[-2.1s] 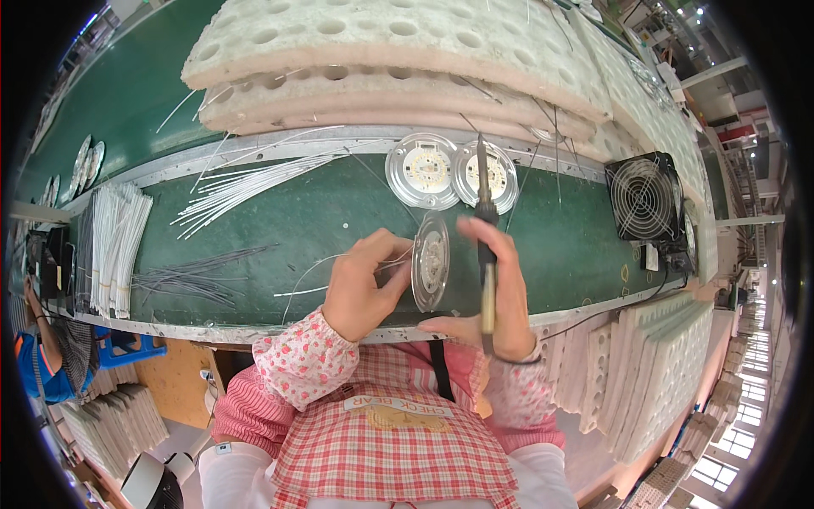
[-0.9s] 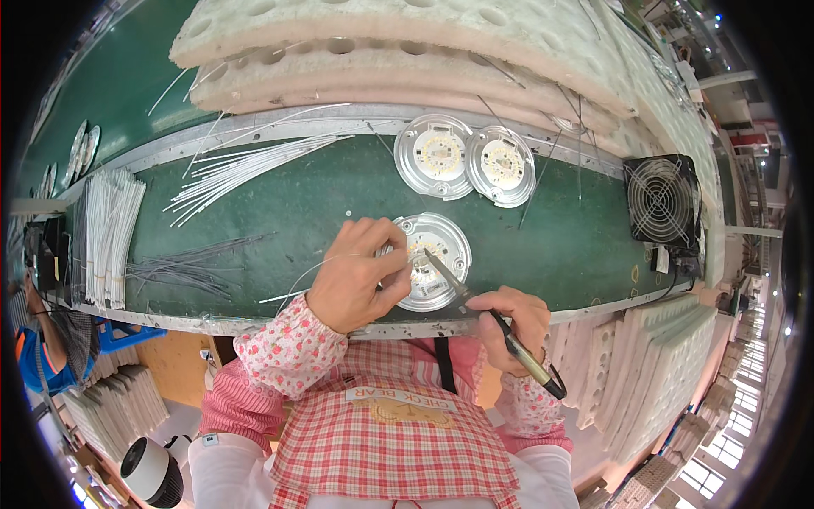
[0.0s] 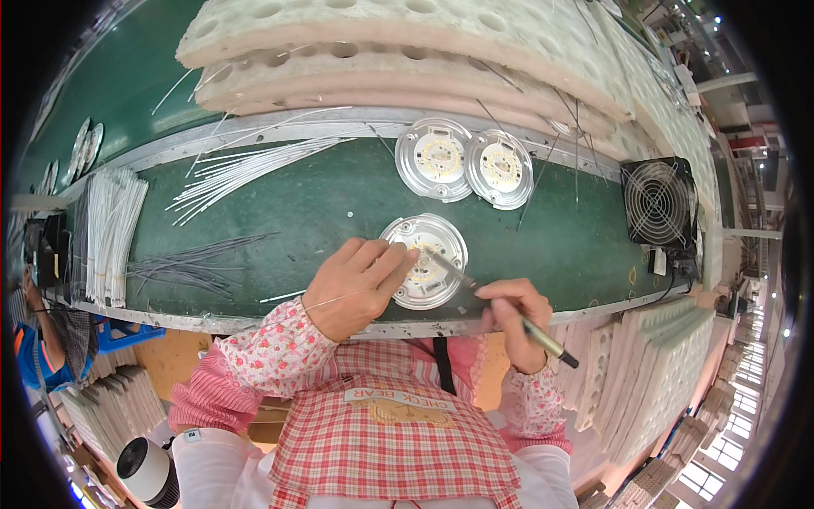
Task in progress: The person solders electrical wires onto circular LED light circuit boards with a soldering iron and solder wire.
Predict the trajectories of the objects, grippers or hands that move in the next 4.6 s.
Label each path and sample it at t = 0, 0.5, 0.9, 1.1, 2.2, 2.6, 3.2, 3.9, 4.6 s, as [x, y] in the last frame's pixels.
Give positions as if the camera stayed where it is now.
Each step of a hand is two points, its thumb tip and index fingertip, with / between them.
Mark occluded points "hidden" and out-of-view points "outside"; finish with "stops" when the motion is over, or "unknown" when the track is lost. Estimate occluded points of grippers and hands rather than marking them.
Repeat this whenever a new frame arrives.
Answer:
soldering iron: [502, 305] [537, 292] [542, 262] [458, 221] [473, 251] [465, 264] [477, 266] [478, 306] [485, 291]
thin solder wire: [333, 300] [344, 204] [310, 287] [231, 242] [325, 248] [322, 263] [301, 242] [328, 271] [312, 284]
round LED board: [424, 261] [512, 268] [594, 271] stops
round LED board: [436, 159] [442, 168] [416, 238] [415, 236] [451, 273] [426, 274] [398, 263] stops
white lead wire: [290, 295] [412, 293] [519, 301] [553, 303] stops
gray lead wire: hidden hidden hidden [234, 242] [384, 269] [383, 276] [325, 278] [266, 279] [266, 279]
left hand: [386, 283]/[414, 251] [424, 212]/[431, 182] [368, 294]/[375, 268] [263, 237]/[263, 220] [419, 278]/[424, 265] [404, 282]/[409, 267] [379, 231]/[352, 199] [382, 273]/[380, 253] [370, 273]/[386, 249]
right hand: [489, 306]/[483, 290] [485, 304]/[548, 252] [491, 281]/[533, 240] [414, 278]/[443, 198] [476, 319]/[464, 211] [401, 333]/[455, 226] [446, 284]/[461, 262] [463, 309]/[451, 295] [474, 287]/[460, 278]

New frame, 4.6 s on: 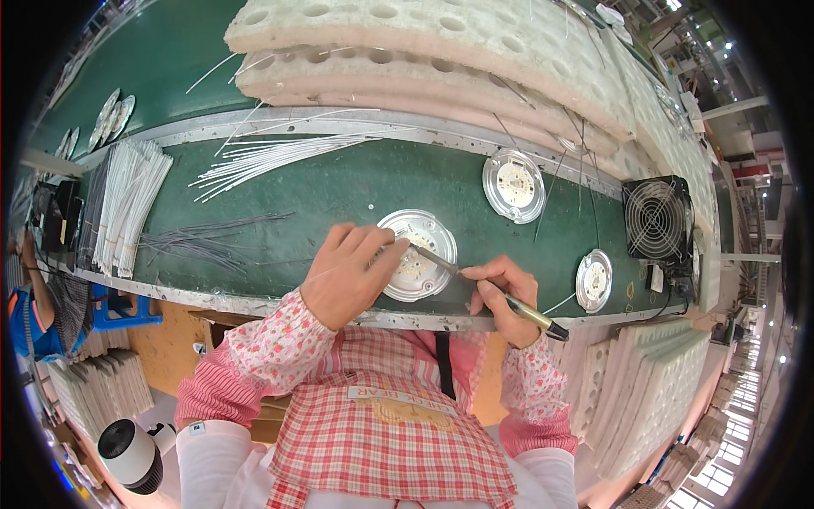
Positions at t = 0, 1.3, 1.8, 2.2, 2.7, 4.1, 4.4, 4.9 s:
soldering iron: [490, 290] [513, 270] [508, 266] [502, 261] [490, 264] [481, 261] [497, 313] [495, 313]
thin solder wire: [324, 272] [308, 211] [360, 225] [363, 235] [350, 243] [353, 235] [364, 246] [368, 256]
round LED board: [415, 255] [475, 243] [470, 242] [467, 245] [457, 251] [433, 257] stops
gray lead wire: [277, 263] [394, 170] [382, 174] [379, 176] [381, 182] [454, 174] stops
white lead wire: hidden [373, 225] [384, 247] [380, 261] [372, 268] [311, 258] stops
left hand: [381, 267]/[399, 244] [391, 233]/[388, 225] [438, 248]/[448, 239] [443, 256]/[454, 245] [430, 263]/[440, 252] [410, 252]/[406, 238] [415, 258]/[418, 246] [413, 258]/[422, 247]
right hand: [480, 285]/[466, 277] [487, 266]/[504, 241] [480, 263]/[498, 236] [474, 267]/[494, 237] [466, 275]/[483, 244] [442, 289]/[475, 248] [483, 304]/[480, 289] [479, 307]/[470, 292]

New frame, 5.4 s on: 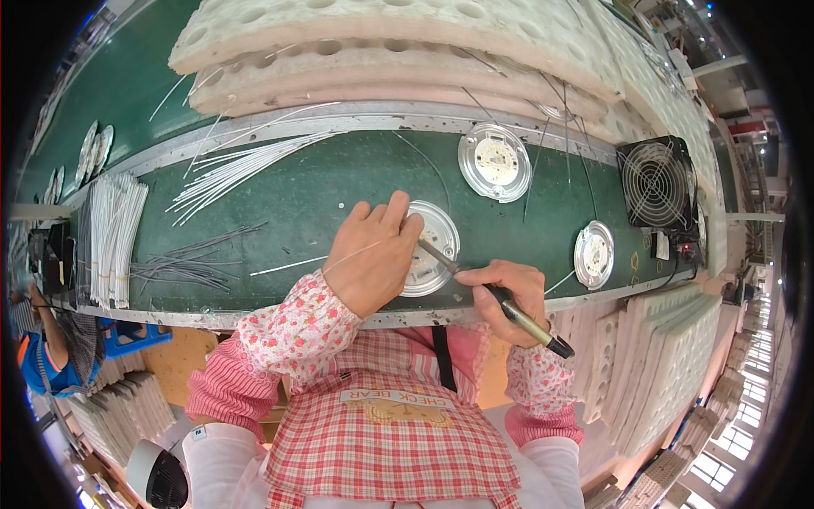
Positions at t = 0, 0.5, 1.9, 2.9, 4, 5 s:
soldering iron: [493, 293] [490, 293] [450, 241] [468, 247] [498, 267] [494, 269]
thin solder wire: [356, 252] [323, 280] [314, 296] [316, 247] [306, 222] [328, 245]
round LED board: [495, 162] [495, 162] [495, 162] [449, 264] [403, 238] [408, 236]
gray lead wire: hidden hidden [389, 287] [389, 258] hidden hidden
left hand: [399, 251]/[404, 235] [371, 270]/[407, 239] [359, 311]/[353, 301] [410, 267]/[418, 251] [390, 227]/[367, 202] [397, 252]/[385, 264]
right hand: [476, 289]/[464, 276] [479, 289]/[465, 277] [422, 276]/[432, 264] [467, 308]/[452, 219] [452, 291]/[475, 256] [482, 270]/[462, 256]

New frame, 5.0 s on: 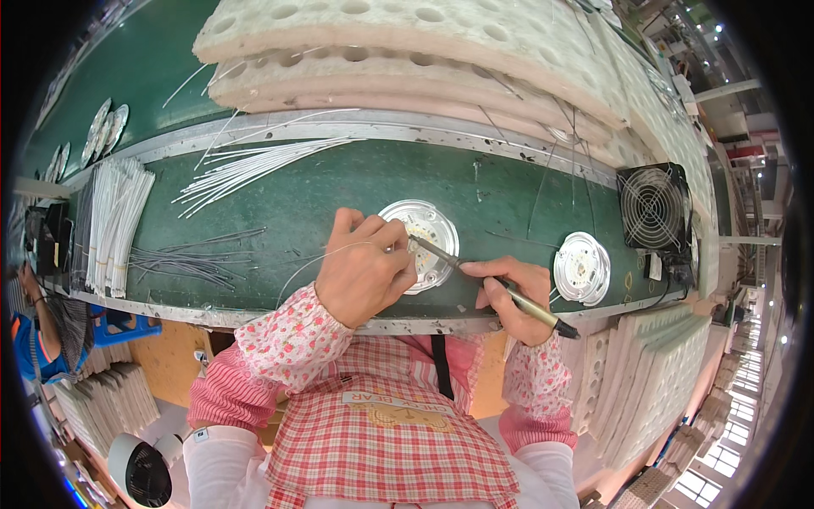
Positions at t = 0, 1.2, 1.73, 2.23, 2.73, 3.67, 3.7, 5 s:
soldering iron: [499, 282] [457, 319] [501, 262] [499, 261] [490, 235] [479, 303] [487, 313] [487, 319]
thin solder wire: [337, 249] [279, 136] [341, 232] [343, 241] [334, 229] [340, 238] stops
round LED board: [417, 246] [423, 315] [456, 233] [456, 235] [437, 252] [425, 257] stops
gray lead wire: hidden hidden [380, 158] [382, 158] [458, 162] [509, 239] stops
white lead wire: hidden [289, 151] [357, 235] [359, 247] [326, 263] [305, 249] stops
left hand: [404, 261]/[392, 271] [320, 148]/[315, 136] [417, 244]/[418, 235] [431, 248]/[437, 237] [416, 257]/[419, 246] [410, 267]/[399, 263] [407, 268]/[397, 265] [395, 267]/[416, 248]
right hand: [487, 282]/[468, 269] [443, 348]/[445, 319] [469, 254]/[486, 230] [466, 258]/[484, 232] [424, 297]/[479, 203] [451, 291]/[469, 259] [457, 298]/[470, 271] [487, 305]/[473, 293]

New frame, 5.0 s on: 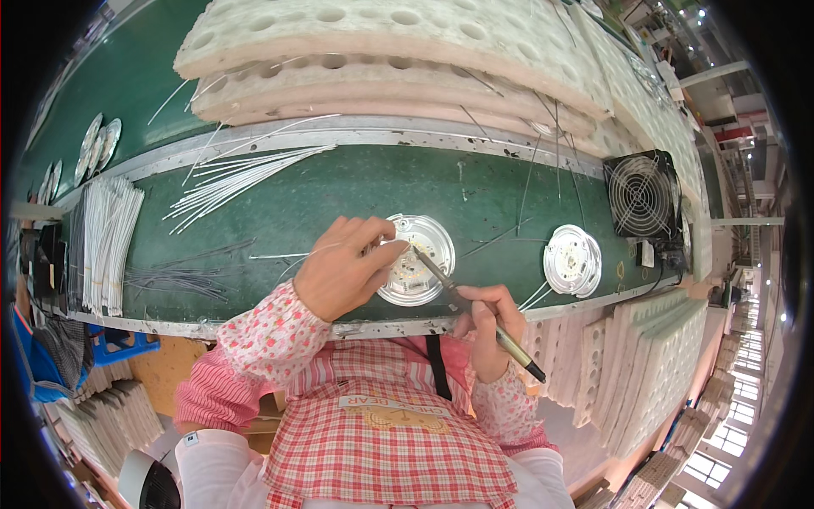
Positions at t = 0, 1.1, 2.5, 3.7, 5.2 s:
soldering iron: [478, 316] [525, 254] [443, 315] [593, 285] [509, 226]
thin solder wire: [324, 248] [284, 254] [321, 231] [105, 144] [370, 211]
round LED board: [412, 260] [420, 234] [389, 233] [572, 253] [566, 267]
white lead wire: [293, 256] [412, 325] [469, 281] hidden hidden
left hand: [384, 270]/[403, 250] [361, 255]/[393, 238] [383, 248]/[378, 247] [127, 143]/[105, 120] [418, 245]/[446, 189]
right hand: [478, 302]/[463, 291] [464, 309]/[504, 219] [433, 301]/[428, 286] [550, 278]/[608, 257] [456, 247]/[503, 207]

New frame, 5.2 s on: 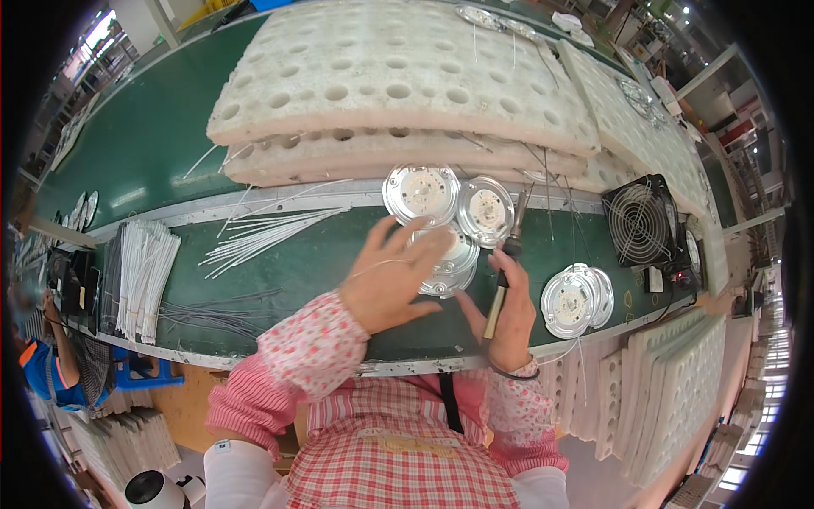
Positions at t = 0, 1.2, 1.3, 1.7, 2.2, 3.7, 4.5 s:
soldering iron: [506, 270] [423, 314] [415, 291] [394, 274] [418, 297] [452, 343] [444, 332]
thin solder wire: [382, 263] [297, 355] [248, 334] [239, 299] [290, 304] [282, 320] [299, 317]
round LED board: [441, 260] [350, 291] [350, 291] [363, 296] [402, 313] [366, 310] [366, 310]
gray lead wire: hidden hidden hidden [239, 299] [317, 320] [244, 296] [244, 296]
left hand: [426, 292]/[448, 241] [350, 359]/[334, 357] [295, 332]/[282, 334] [291, 299]/[287, 292] [369, 324]/[374, 309] [337, 309]/[325, 312] [363, 325]/[361, 319]
right hand: [461, 293]/[498, 253] [402, 348]/[405, 331] [389, 336]/[391, 297] [364, 345]/[364, 260] [418, 362]/[407, 271] [441, 340]/[429, 322] [438, 338]/[420, 330]

